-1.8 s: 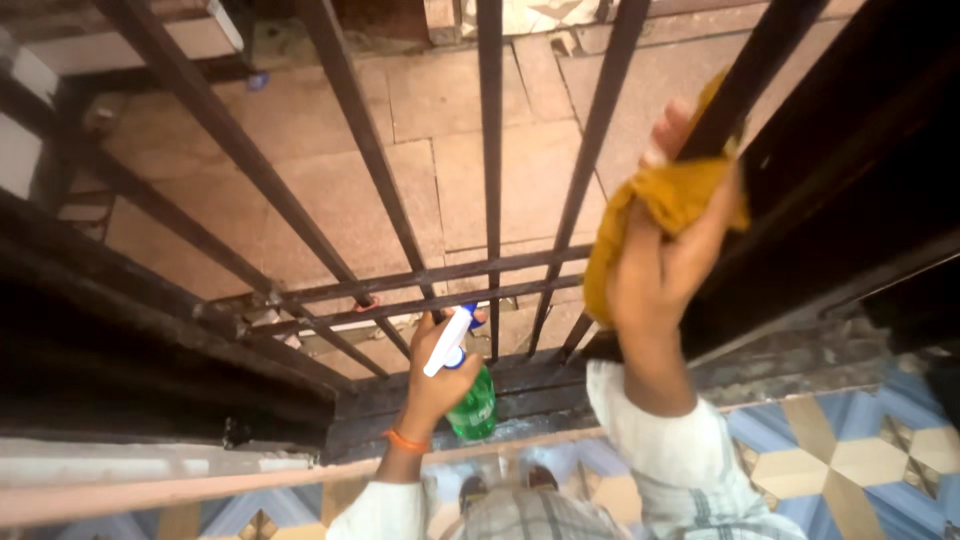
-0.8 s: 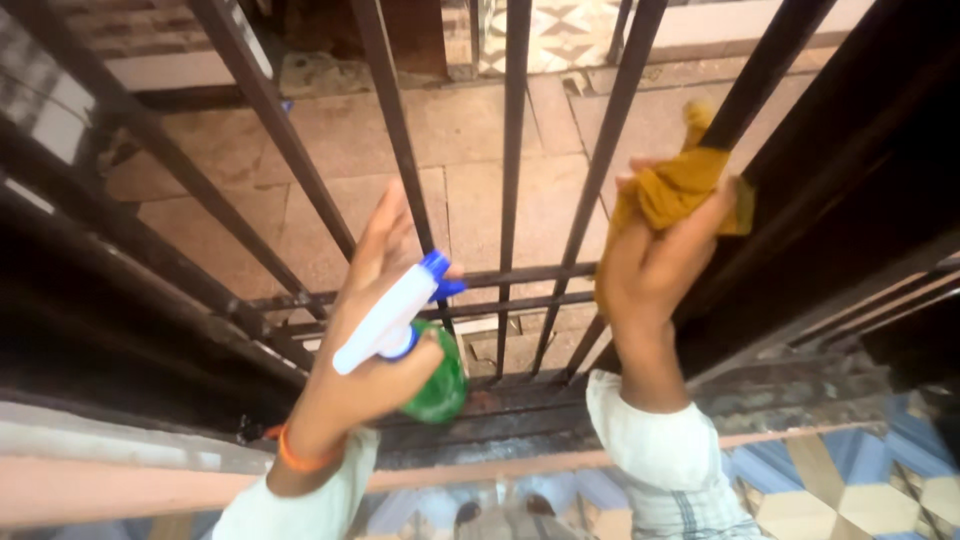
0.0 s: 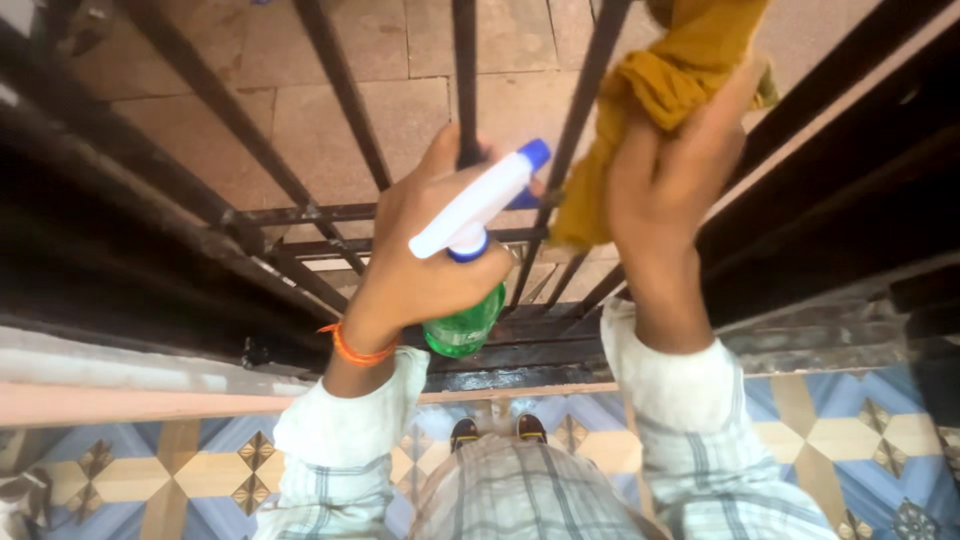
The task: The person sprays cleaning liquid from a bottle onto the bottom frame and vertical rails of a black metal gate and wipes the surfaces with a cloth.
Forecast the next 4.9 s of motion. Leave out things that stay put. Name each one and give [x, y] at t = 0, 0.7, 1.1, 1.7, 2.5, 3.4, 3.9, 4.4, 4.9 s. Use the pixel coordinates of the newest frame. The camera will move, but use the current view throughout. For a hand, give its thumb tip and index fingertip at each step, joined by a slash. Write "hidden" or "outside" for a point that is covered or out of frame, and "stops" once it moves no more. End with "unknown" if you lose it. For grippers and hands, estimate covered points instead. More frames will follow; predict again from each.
green spray bottle with white and blue nozzle: [470, 255] [469, 304] [454, 350] [472, 353] [466, 353] [462, 358] [460, 350] [464, 361] [461, 364]
yellow cloth: [667, 90] [573, 173] [597, 265] [562, 297] [566, 289] [552, 307] [558, 274] [542, 321] [560, 282]
left hand: [492, 247]/[527, 181] [486, 296]/[505, 242] [463, 338]/[478, 293] [484, 345]/[494, 302] [475, 342]/[487, 300] [475, 345]/[485, 303] [474, 342]/[482, 295] [479, 348]/[485, 303] [475, 356]/[483, 312]
right hand: [650, 85]/[731, 31] [568, 146]/[627, 81] [592, 258]/[607, 223] [581, 286]/[591, 252] [580, 290]/[600, 251] [554, 297]/[566, 281] [570, 280]/[623, 250] [553, 315]/[560, 294] [575, 286]/[601, 252]

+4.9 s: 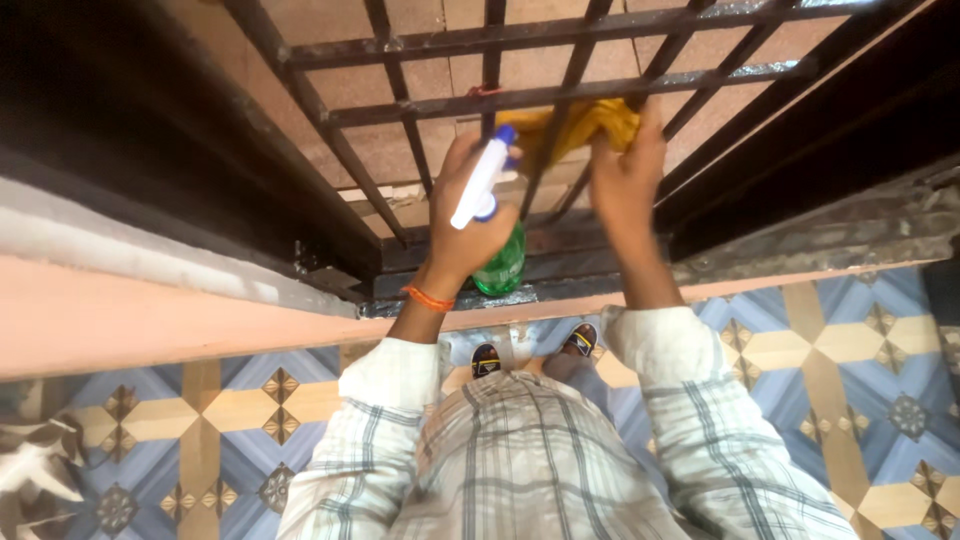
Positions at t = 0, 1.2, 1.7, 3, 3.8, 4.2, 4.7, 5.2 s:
green spray bottle with white and blue nozzle: [489, 208] [484, 207] [489, 204] [508, 207] [470, 241] [409, 261] [399, 301] [414, 295]
yellow cloth: [585, 127] [547, 199] [596, 230] [562, 245] [545, 257] [572, 244] [491, 257] [449, 259]
left hand: [503, 202]/[511, 146] [498, 199]/[504, 141] [499, 194]/[512, 143] [518, 197]/[532, 146] [483, 230]/[485, 175] [421, 256]/[423, 205] [415, 299]/[410, 263] [422, 295]/[418, 265]
right hand: [601, 131]/[631, 87] [558, 205]/[560, 184] [638, 249]/[618, 234] [562, 275]/[552, 243] [558, 287]/[547, 249] [568, 280]/[569, 243] [507, 279]/[494, 253] [466, 285]/[452, 255]

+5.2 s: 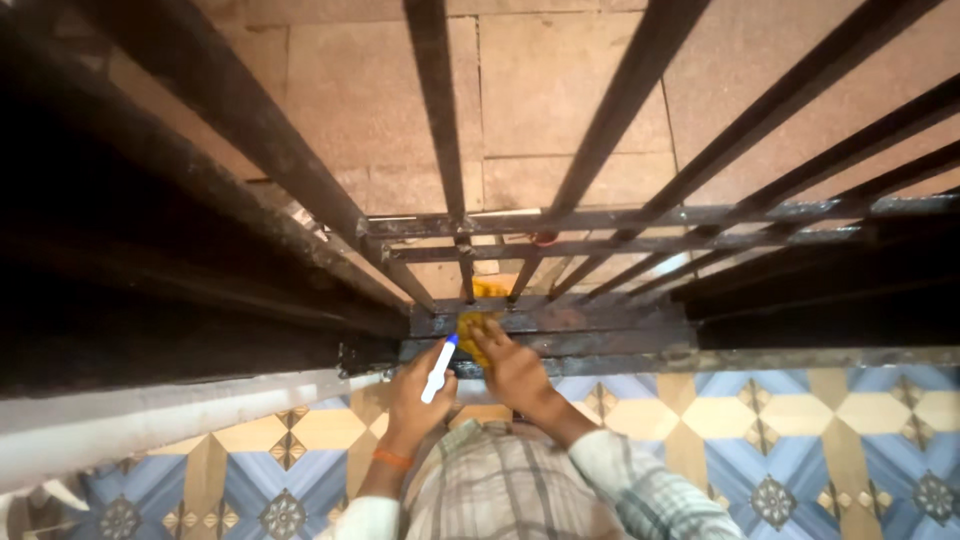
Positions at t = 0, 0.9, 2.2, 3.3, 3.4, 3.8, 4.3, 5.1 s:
green spray bottle with white and blue nozzle: [439, 372] [450, 380] [459, 398] [530, 405] [533, 406] [489, 401] [375, 424] [485, 401]
yellow cloth: [477, 327] [495, 321] [465, 340] [572, 342] [577, 343] [548, 351] [397, 353] [488, 337]
left hand: [448, 373]/[446, 338] [459, 381]/[459, 357] [472, 398]/[476, 364] [550, 411]/[562, 360] [553, 409]/[568, 361] [504, 402]/[513, 358] [385, 410]/[376, 376] [497, 387]/[480, 347]
right hand: [493, 356]/[480, 324] [519, 355]/[495, 318] [479, 391]/[464, 361] [570, 386]/[572, 358] [568, 385]/[569, 356] [527, 396]/[526, 364] [402, 401]/[384, 365] [496, 388]/[485, 352]

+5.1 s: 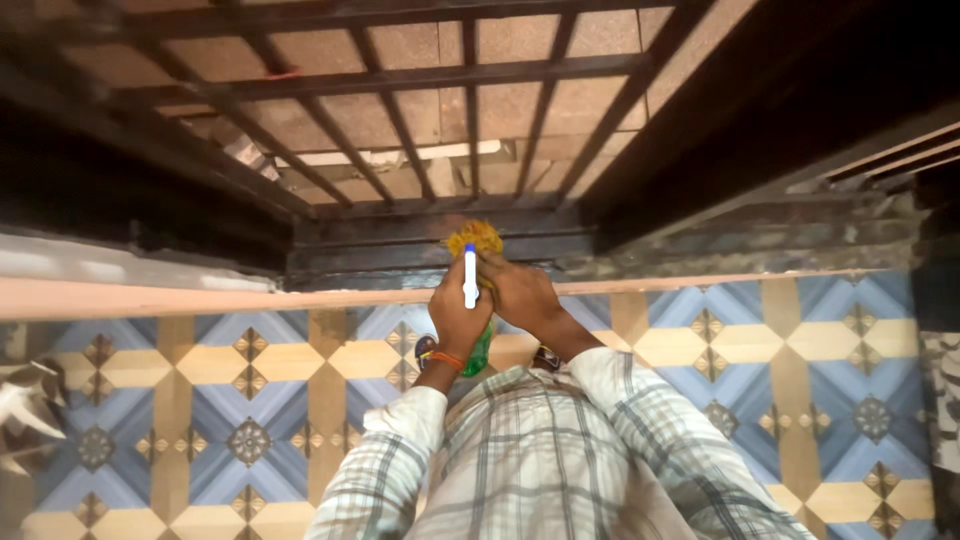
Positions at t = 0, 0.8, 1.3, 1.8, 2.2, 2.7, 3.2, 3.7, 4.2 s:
green spray bottle with white and blue nozzle: [473, 300] [567, 258] [490, 255] [344, 278] [334, 276] [418, 262] [517, 259] [531, 261] [478, 267]
yellow cloth: [475, 240] [569, 226] [532, 227] [375, 226] [348, 225] [414, 221] [525, 217] [570, 220] [522, 226]
left hand: [484, 287]/[467, 247] [569, 265]/[573, 237] [496, 259]/[508, 223] [352, 263]/[350, 232] [341, 262]/[334, 237] [426, 257]/[415, 230] [529, 256]/[523, 231] [548, 258]/[553, 226] [497, 266]/[496, 237]
right hand: [483, 290]/[473, 255] [566, 272]/[564, 250] [492, 263]/[499, 239] [358, 270]/[353, 243] [351, 270]/[344, 243] [425, 264]/[421, 237] [524, 266]/[526, 244] [542, 260]/[546, 245] [493, 270]/[495, 253]

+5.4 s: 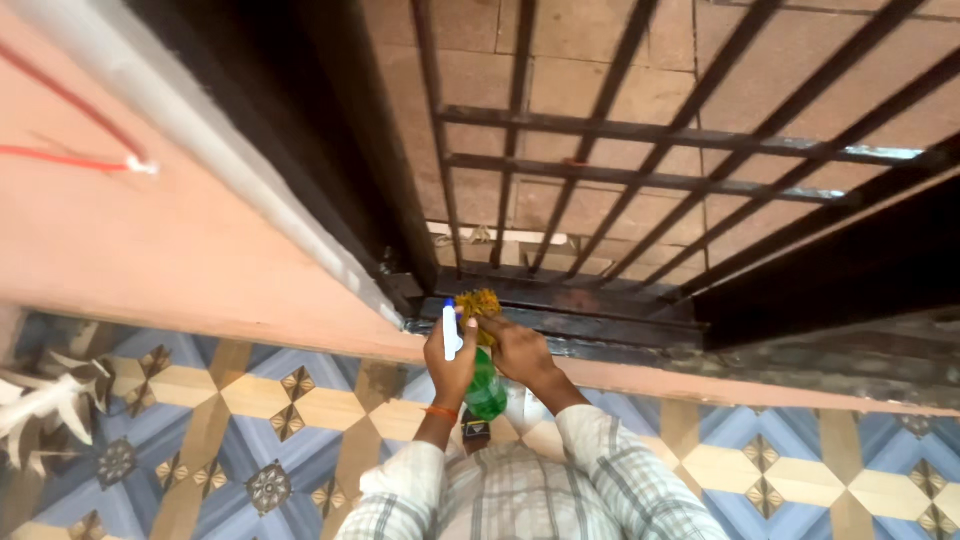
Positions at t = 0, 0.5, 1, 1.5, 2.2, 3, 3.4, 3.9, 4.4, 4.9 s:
green spray bottle with white and blue nozzle: [468, 360] [560, 349] [630, 356] [642, 366] [621, 381] [650, 400] [708, 392] [771, 380] [716, 366] [718, 354]
yellow cloth: [478, 310] [554, 305] [624, 309] [653, 310] [643, 326] [626, 339] [686, 341] outside outside outside
left hand: [473, 323]/[460, 308] [569, 338]/[564, 315] [641, 342]/[634, 318] [659, 343]/[658, 323] [639, 358]/[637, 331] [662, 377]/[645, 356] [713, 380]/[699, 339] [775, 359]/[795, 326] [740, 357]/[764, 339] [724, 352]/[753, 340]
right hand: [491, 343]/[478, 315] [567, 342]/[559, 320] [636, 342]/[629, 320] [654, 355]/[651, 328] [635, 370]/[638, 338] [658, 374]/[640, 352] [710, 373]/[689, 341] outside outside outside

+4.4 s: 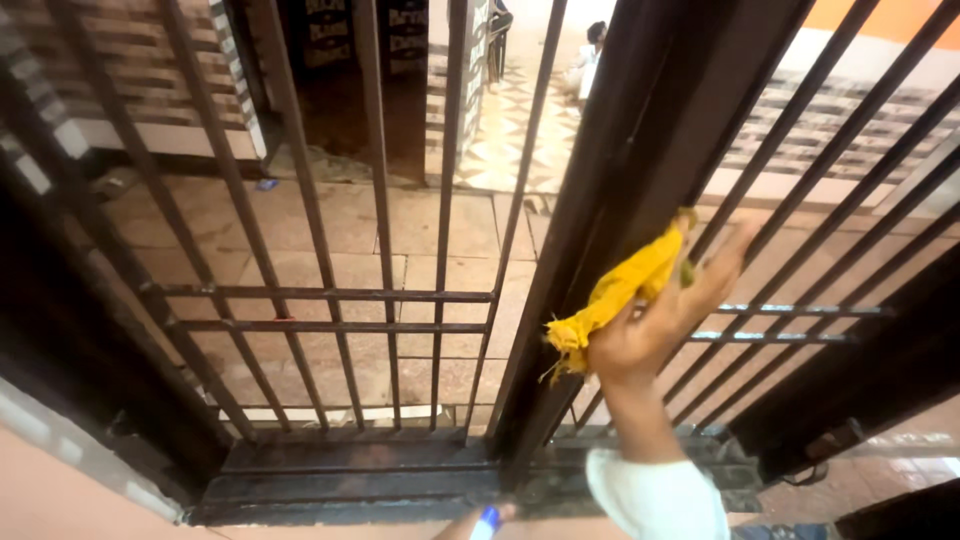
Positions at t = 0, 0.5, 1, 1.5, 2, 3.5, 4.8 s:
green spray bottle with white and blue nozzle: [485, 525] [481, 511] [463, 516] [450, 519] outside outside outside
yellow cloth: [618, 293] [650, 152] [601, 246] [539, 363] [651, 119] [605, 227] [523, 429]
left hand: [508, 511]/[527, 487] [487, 507]/[512, 489] [483, 502]/[506, 478] [462, 517]/[483, 488] [455, 539]/[477, 506] outside outside
right hand: [638, 274]/[670, 218] [626, 174]/[736, 133] [583, 260]/[632, 217] [524, 359]/[546, 349] [634, 174]/[680, 107] [593, 236]/[643, 209] [516, 425]/[537, 407]

